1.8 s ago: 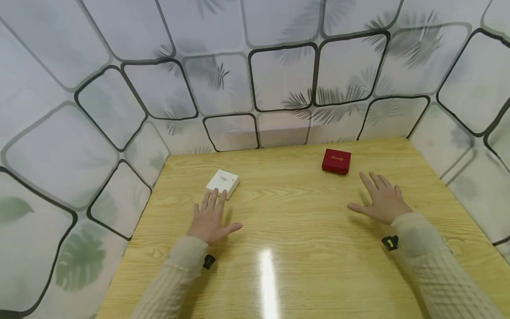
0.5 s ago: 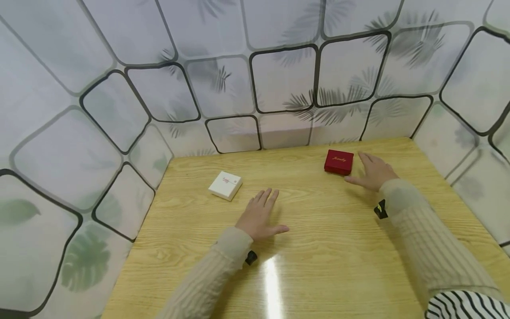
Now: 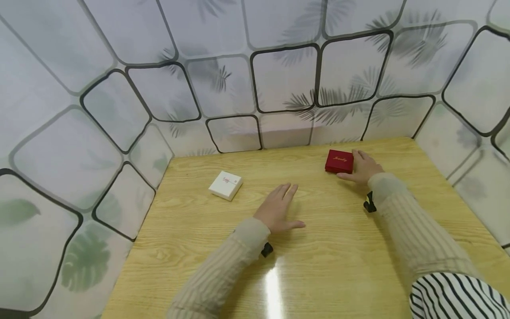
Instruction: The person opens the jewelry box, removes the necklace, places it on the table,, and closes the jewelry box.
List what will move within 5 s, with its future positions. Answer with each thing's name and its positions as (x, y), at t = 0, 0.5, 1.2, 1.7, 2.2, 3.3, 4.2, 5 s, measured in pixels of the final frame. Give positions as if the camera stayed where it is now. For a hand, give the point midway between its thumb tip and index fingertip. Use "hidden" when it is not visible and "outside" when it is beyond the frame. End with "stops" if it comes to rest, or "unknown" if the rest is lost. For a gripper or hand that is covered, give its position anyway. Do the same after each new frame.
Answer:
red jewelry box lid with gold lettering: (340, 160) (339, 160) (328, 164) (314, 171) (300, 182) (290, 198) (295, 217) (294, 220)
red jewelry box base: (338, 171) (336, 170) (325, 175) (313, 183) (299, 194) (292, 212) (296, 232) (295, 236)
right hand: (344, 162) (342, 161) (331, 166) (317, 173) (302, 182) (293, 199) (300, 217) (299, 221)

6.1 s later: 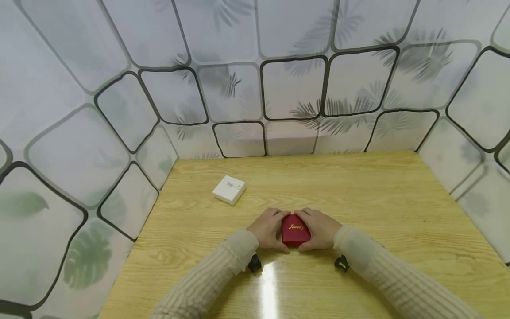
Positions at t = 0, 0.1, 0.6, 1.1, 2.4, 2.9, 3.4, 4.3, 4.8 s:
right hand: (295, 230) (295, 230) (294, 233) (294, 234) (290, 230) (289, 230) (289, 228) (305, 234) (304, 236)

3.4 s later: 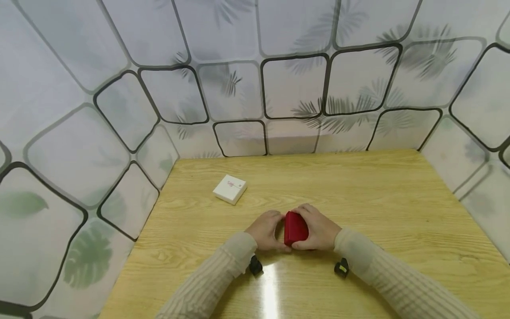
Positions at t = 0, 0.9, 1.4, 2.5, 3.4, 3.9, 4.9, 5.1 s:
red jewelry box lid with gold lettering: (297, 228) (300, 231) (300, 232) (299, 228) (323, 203) (344, 194) (376, 194) (376, 195)
red jewelry box base: hidden hidden hidden (296, 246) (294, 233) stops
right hand: (290, 227) (306, 234) (305, 236) (306, 231) (331, 207) (352, 200) (384, 200) (383, 200)

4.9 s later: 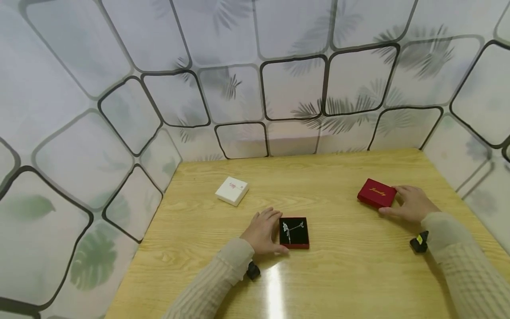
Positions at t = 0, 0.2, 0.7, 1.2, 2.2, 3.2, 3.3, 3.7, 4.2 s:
right hand: (386, 199) (385, 200) (384, 201) (378, 198) (318, 207) (291, 224) (290, 225) (287, 227) (288, 229)

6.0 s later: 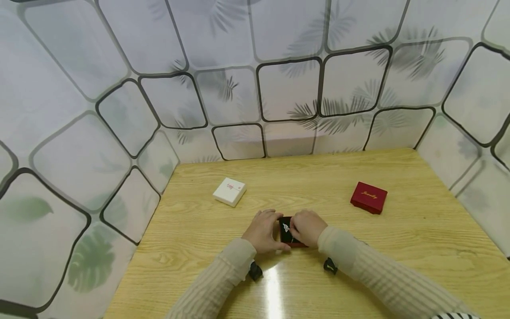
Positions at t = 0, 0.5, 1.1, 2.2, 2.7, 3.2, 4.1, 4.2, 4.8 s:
silver pendant necklace: (287, 228) (287, 228) (287, 230) (287, 235) (286, 238) (287, 239) (291, 239) stops
right hand: (292, 231) (292, 230) (291, 233) (290, 238) (289, 243) (289, 244) (300, 222) (301, 217) (298, 219)

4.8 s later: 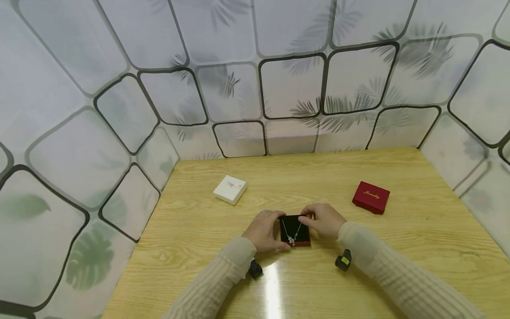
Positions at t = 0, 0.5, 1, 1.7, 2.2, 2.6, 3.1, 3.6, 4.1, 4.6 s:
black jewelry insert pad: (295, 228) (294, 227) (294, 224) (299, 216) (300, 211) (299, 210) (297, 210) (294, 205) (293, 204) (295, 213)
silver pendant necklace: (292, 238) (291, 238) (291, 236) (293, 227) (293, 222) (293, 222) (291, 222) (291, 220) (293, 219) (296, 215)
left hand: (288, 229) (287, 229) (289, 231) (288, 224) (286, 213) (286, 212) (285, 213) (285, 213) (286, 214) (288, 217)
right hand: (299, 218) (299, 218) (300, 214) (305, 206) (306, 201) (306, 201) (307, 198) (295, 216) (291, 223) (294, 213)

